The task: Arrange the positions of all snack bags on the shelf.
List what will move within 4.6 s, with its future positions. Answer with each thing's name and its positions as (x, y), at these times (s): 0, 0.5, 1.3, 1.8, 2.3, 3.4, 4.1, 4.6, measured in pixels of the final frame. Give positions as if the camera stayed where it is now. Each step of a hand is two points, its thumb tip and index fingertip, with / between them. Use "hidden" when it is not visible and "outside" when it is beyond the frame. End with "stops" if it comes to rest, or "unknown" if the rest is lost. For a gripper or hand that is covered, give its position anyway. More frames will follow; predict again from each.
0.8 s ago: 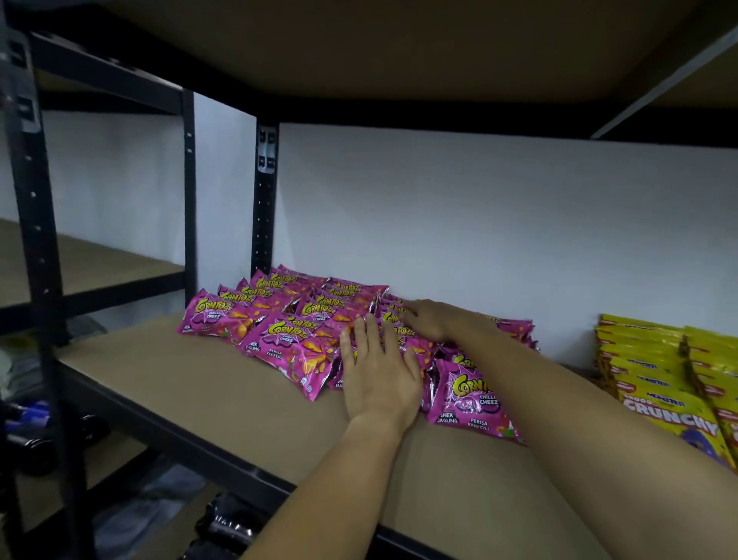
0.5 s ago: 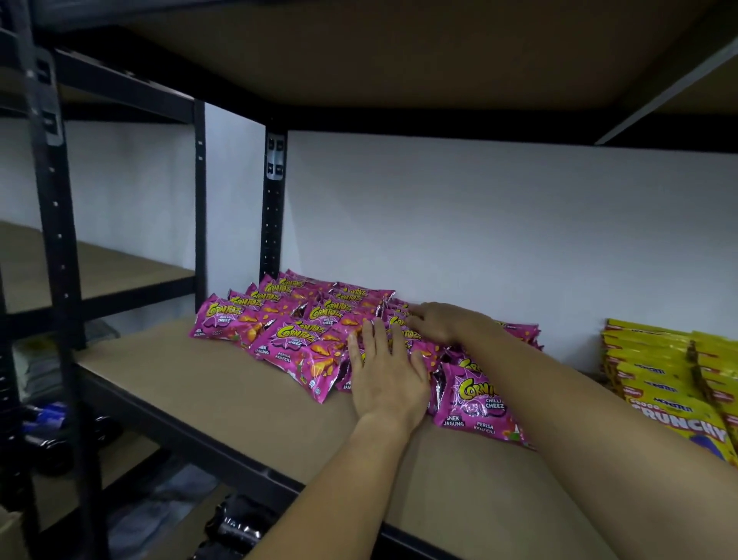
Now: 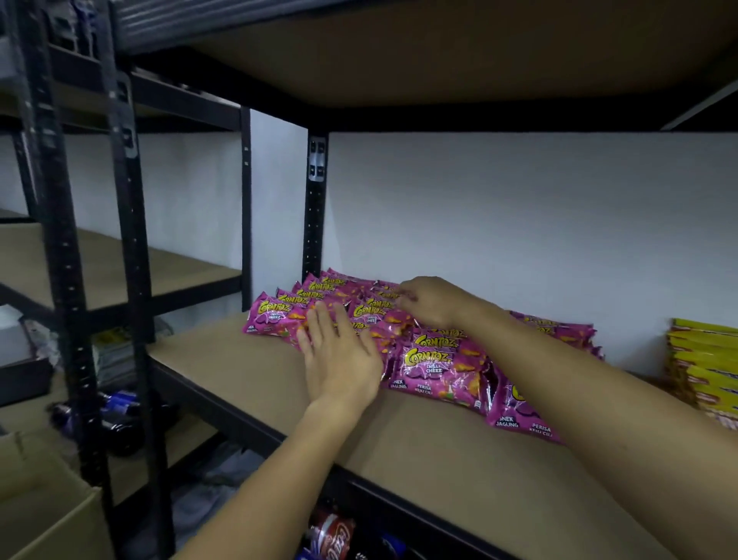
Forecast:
pink Corntoz snack bag: (346, 343) (346, 350) (352, 349) (351, 354) (348, 346) (361, 334) (359, 346) (359, 346)
pink Corntoz snack bag: (371, 314) (361, 318) (361, 319) (358, 321) (365, 318) (376, 311) (371, 315) hidden
left hand: (361, 326)/(332, 297) (358, 345)/(326, 319) (371, 338)/(335, 312) (369, 356)/(321, 320) (368, 340)/(330, 307) (374, 320)/(333, 305) (284, 304)/(244, 299) (292, 301)/(257, 297)
right hand: (397, 298)/(395, 296) (363, 332)/(378, 332) (372, 311)/(375, 317) (354, 337)/(367, 342) (369, 294)/(373, 299) (367, 299)/(393, 284) (330, 273)/(337, 277) (321, 295)/(322, 286)

